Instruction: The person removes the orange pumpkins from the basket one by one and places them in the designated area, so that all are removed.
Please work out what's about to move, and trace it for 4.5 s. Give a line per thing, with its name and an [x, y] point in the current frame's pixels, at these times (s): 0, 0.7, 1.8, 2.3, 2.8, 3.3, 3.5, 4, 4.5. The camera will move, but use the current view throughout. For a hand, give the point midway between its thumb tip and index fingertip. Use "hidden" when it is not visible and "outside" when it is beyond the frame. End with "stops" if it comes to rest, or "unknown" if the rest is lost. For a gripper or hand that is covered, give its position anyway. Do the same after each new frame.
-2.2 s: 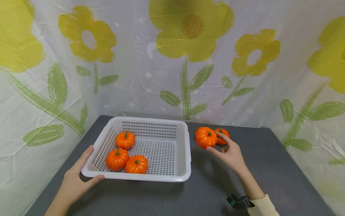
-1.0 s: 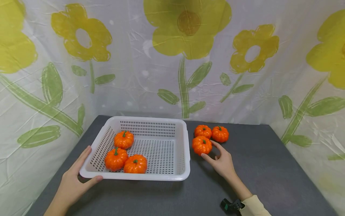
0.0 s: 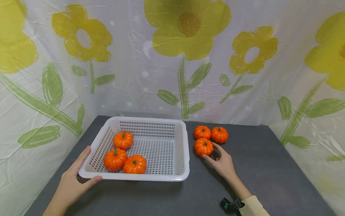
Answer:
right hand: [203, 149] [204, 149] [204, 149] [204, 149] [205, 147] [202, 136] [197, 129] [183, 117] [172, 110]

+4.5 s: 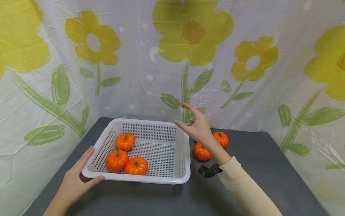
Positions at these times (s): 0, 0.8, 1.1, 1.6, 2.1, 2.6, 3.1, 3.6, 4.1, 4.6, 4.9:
right hand: [175, 113] [152, 106] [139, 108] [129, 114] [129, 127] [131, 153] [136, 162] stops

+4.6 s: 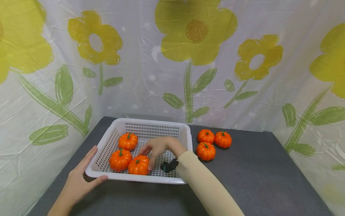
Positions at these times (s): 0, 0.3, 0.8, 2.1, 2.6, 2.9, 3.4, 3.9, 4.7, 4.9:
small orange pumpkin: [139, 166] [139, 165] [137, 162] [152, 146] [160, 147] [164, 147] [178, 142] [200, 139] [226, 147] [227, 149]
right hand: [141, 162] [140, 161] [138, 157] [153, 145] [160, 146] [165, 146] [178, 142] [201, 140] [225, 147] [227, 149]

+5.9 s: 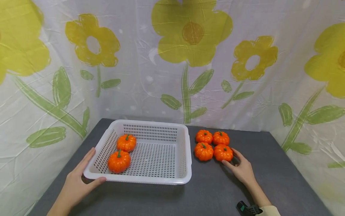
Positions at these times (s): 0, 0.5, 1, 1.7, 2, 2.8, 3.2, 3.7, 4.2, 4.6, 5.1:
right hand: [224, 154] [223, 154] [224, 153] [225, 149] [224, 146] [207, 135] [194, 127] [183, 120] [169, 114] [153, 111] [139, 114]

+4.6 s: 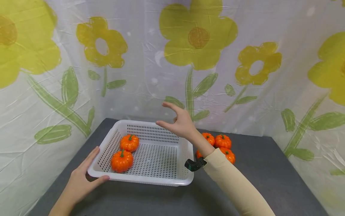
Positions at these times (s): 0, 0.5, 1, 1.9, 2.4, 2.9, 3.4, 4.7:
small orange pumpkin: [129, 143] [129, 143] [129, 143] [129, 143] [129, 143] [129, 144] [129, 144] [132, 136]
right hand: [157, 112] [143, 115] [136, 118] [132, 137] [131, 142] [129, 143] [129, 143] [132, 136]

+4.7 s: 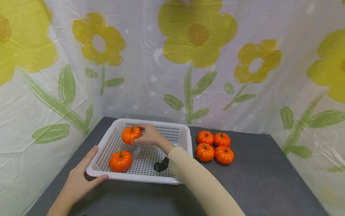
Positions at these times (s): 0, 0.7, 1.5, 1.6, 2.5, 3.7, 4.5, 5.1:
small orange pumpkin: [132, 135] [146, 125] [166, 131] [169, 132] [204, 143] [206, 172] stops
right hand: [131, 135] [146, 125] [167, 130] [170, 131] [205, 145] [204, 171] [206, 170] [209, 167]

